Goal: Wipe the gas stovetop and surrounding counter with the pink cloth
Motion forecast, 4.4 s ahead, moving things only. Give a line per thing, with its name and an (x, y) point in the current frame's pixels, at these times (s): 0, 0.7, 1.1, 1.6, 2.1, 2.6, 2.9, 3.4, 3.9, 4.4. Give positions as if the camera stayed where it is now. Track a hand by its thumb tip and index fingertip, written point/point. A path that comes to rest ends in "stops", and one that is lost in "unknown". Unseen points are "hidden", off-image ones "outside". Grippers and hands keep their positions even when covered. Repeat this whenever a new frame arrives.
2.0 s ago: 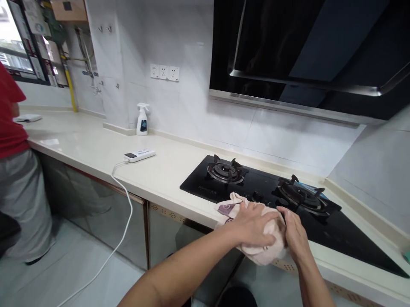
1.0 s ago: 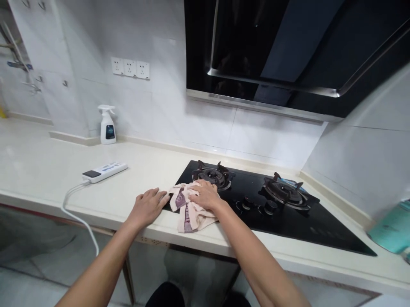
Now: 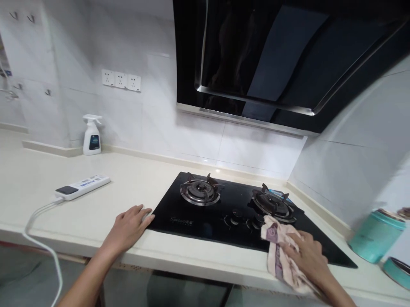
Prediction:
pink cloth: (288, 253) (247, 178) (241, 189) (233, 206) (211, 218) (262, 256) (313, 271) (271, 226) (251, 204) (281, 229)
left hand: (150, 216)/(152, 210) (149, 222)/(151, 213) (147, 227)/(150, 215) (152, 220)/(153, 213) (152, 219)/(153, 213) (153, 217)/(153, 212) (152, 217)/(153, 212) (150, 218)/(152, 212) (151, 217)/(150, 211) (153, 215)/(152, 211)
right hand: (284, 243)/(286, 239) (250, 169)/(249, 165) unknown

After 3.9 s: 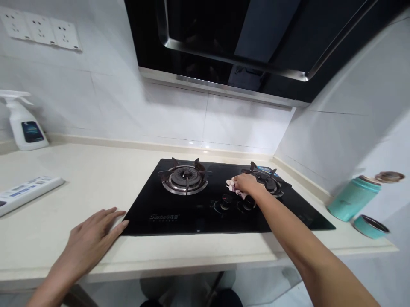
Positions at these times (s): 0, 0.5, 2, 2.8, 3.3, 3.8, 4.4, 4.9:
pink cloth: (240, 186) (270, 208) (322, 228) (301, 214) (249, 243) (113, 257) (214, 255) (320, 244)
left hand: (122, 221)/(123, 213) (124, 219)/(125, 212) (125, 220)/(127, 212) (125, 223)/(127, 214) (125, 224)/(129, 215) (112, 215)/(123, 211) (121, 219)/(127, 215) (125, 221)/(124, 213)
right hand: (233, 185)/(235, 184) (255, 198)/(254, 198) (338, 209)/(334, 205) (293, 205)/(293, 198) (238, 244)/(237, 235) (86, 296)/(75, 284) (223, 279)/(213, 283) (330, 263)/(327, 250)

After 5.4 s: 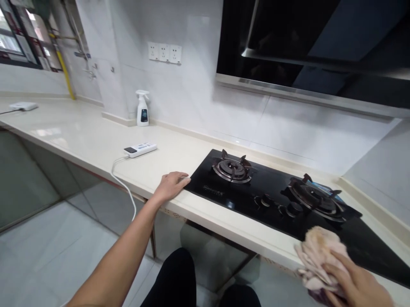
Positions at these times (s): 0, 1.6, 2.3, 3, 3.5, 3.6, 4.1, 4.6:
pink cloth: (322, 263) (146, 198) (222, 234) (165, 207) (210, 227) (238, 248) (283, 232) (266, 234)
left hand: (189, 179)/(189, 177) (145, 195)/(134, 192) (227, 236)/(213, 227) (164, 203)/(154, 199) (211, 223)/(195, 216) (238, 239)/(221, 227) (287, 247)/(283, 226) (252, 216)/(247, 201)
right hand: (324, 284)/(319, 269) (274, 221)/(269, 213) (271, 227)/(266, 217) (272, 225)/(268, 216) (273, 224)/(268, 216) (276, 222)/(269, 215) (367, 271)/(345, 253) (243, 243)/(259, 217)

